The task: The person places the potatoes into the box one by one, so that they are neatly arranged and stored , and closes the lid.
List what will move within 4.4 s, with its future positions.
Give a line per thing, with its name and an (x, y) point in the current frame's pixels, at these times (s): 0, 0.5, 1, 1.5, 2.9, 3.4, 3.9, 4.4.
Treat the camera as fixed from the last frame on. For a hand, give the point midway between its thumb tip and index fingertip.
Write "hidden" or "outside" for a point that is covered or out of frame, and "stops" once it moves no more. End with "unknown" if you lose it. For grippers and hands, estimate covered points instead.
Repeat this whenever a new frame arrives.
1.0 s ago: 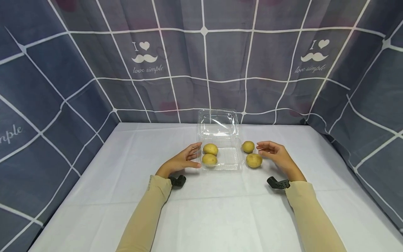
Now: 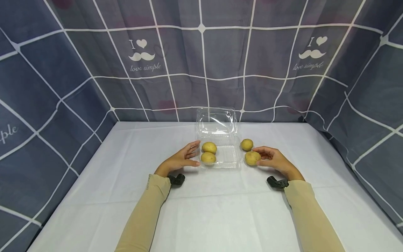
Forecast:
large yellow potato: (253, 158) (253, 158) (253, 158) (254, 154) (242, 149) (236, 151) (232, 150) (228, 151)
right hand: (255, 158) (254, 158) (255, 157) (256, 155) (244, 150) (238, 151) (234, 151) (230, 151)

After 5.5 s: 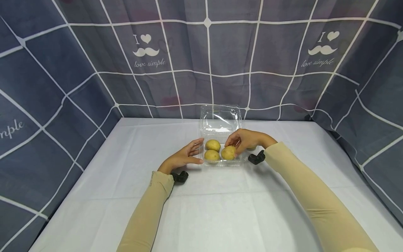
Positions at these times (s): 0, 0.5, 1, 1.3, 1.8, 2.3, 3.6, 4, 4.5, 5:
right hand: (231, 153) (230, 155) (230, 156) (231, 156) (230, 154) (230, 148) (246, 132) (251, 134) (252, 138) (252, 141)

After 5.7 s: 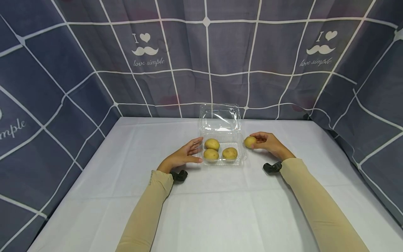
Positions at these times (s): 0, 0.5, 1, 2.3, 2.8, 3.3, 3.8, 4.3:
small yellow potato: (251, 142) (251, 141) (251, 139) (245, 135) (240, 135) (235, 136) (231, 137) (229, 139)
right hand: (250, 142) (251, 141) (252, 140) (246, 135) (241, 135) (236, 136) (232, 137) (229, 139)

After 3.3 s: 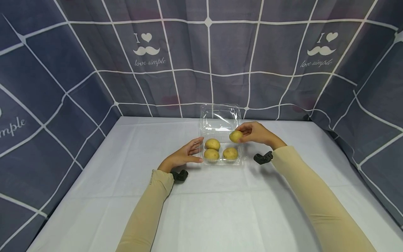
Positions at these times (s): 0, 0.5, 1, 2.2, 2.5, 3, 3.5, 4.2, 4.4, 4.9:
small yellow potato: (236, 137) (232, 137) (229, 139) (227, 143) stops
right hand: (237, 137) (233, 137) (230, 139) (226, 142) (227, 142) (227, 142) (229, 141) (236, 130) (239, 127) (242, 126)

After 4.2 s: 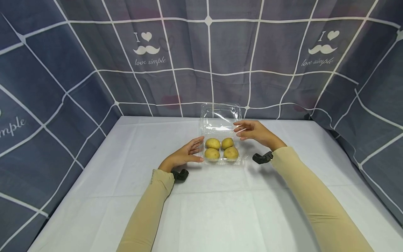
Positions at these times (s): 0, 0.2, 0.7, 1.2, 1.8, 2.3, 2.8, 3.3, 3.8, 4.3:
clear plastic box with hinged lid: (222, 134) (222, 134) (222, 134) (222, 134) (222, 133) (222, 133) (222, 135) (223, 137) (223, 142) (223, 146)
right hand: (236, 130) (239, 127) (243, 125) (243, 129) (242, 129) (243, 130) (244, 132) (246, 133) stops

